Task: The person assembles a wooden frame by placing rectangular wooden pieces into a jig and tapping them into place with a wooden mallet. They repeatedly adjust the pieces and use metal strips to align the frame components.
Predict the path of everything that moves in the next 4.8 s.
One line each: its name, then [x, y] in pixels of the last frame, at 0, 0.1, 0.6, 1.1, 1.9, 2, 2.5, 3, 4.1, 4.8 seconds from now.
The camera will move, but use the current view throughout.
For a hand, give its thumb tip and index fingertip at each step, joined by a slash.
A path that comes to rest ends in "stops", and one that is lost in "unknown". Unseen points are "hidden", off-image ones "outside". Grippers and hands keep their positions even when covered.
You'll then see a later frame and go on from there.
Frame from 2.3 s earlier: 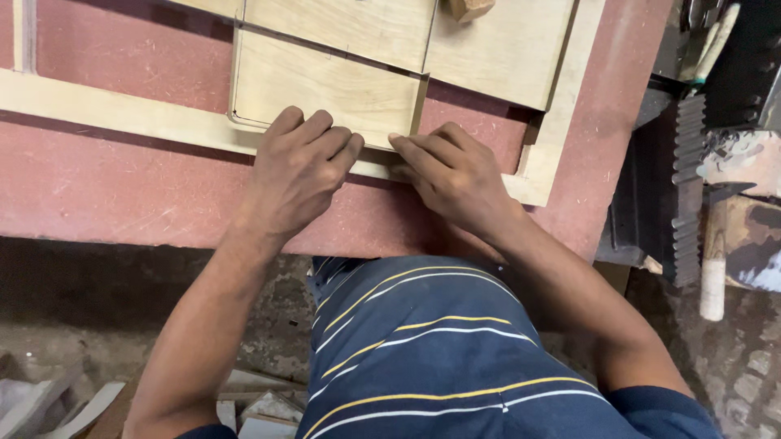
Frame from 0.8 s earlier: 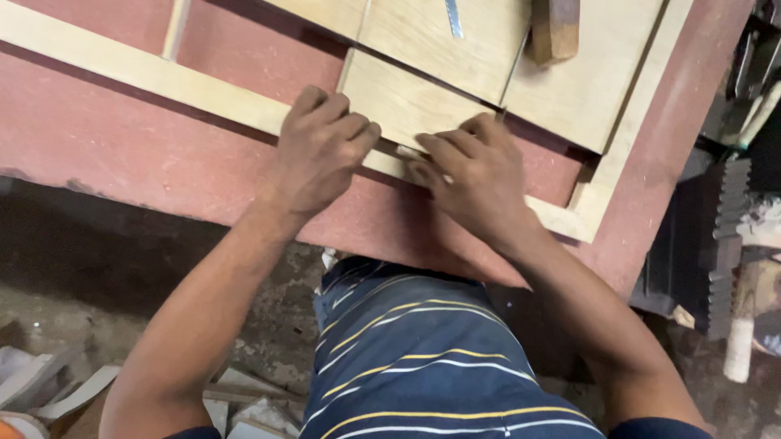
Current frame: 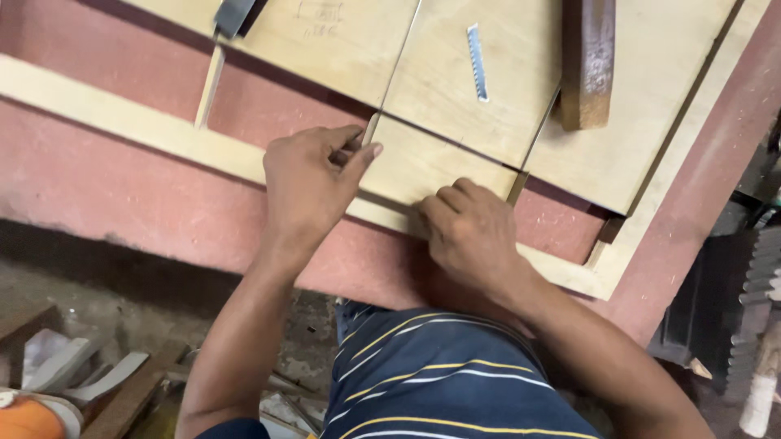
dark brown wooden block mallet: [588, 55] [588, 55] [588, 55] [588, 55] [588, 55] [588, 55] [574, 35] [777, 223] [699, 305] [480, 189]
left hand: [375, 147]/[361, 126] [374, 143]/[366, 133] [374, 135]/[371, 126] [369, 141]/[368, 126] [421, 230]/[438, 208] [423, 227]/[438, 205] [409, 226]/[435, 199] [381, 194]/[393, 196] [300, 98]/[267, 38] [309, 104]/[258, 25]
right hand: [425, 215]/[425, 210] [429, 216]/[424, 209] [429, 223]/[425, 205] [434, 220]/[430, 203] [499, 245]/[491, 215] [494, 242]/[486, 217] [543, 67]/[614, 22] [772, 238]/outside [672, 332]/[698, 328] [400, 227]/[420, 199]

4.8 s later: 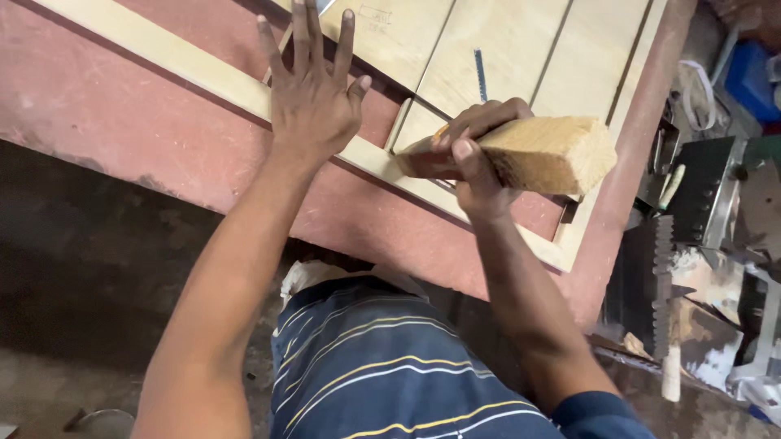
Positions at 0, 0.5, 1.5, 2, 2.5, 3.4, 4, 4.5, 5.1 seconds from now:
dark brown wooden block mallet: [506, 152] [581, 195] [717, 206] [696, 169] [701, 74] [742, 108] [533, 13] [564, 65] [573, 85]
left hand: [373, 78]/[347, 8] [375, 75]/[360, 11] [374, 75]/[363, 14] [367, 72]/[361, 15] [359, 69]/[347, 7] [366, 76]/[350, 6] [344, 89]/[347, 55] [372, 127]/[364, 131] [380, 186]/[375, 160]
right hand: [475, 154]/[489, 134] [595, 199]/[594, 188] [655, 203]/[677, 188] [616, 167]/[642, 141] [635, 85]/[671, 73] [689, 108]/[718, 86] [502, 29]/[506, 6] [562, 114]/[576, 93] [581, 270]/[595, 261]

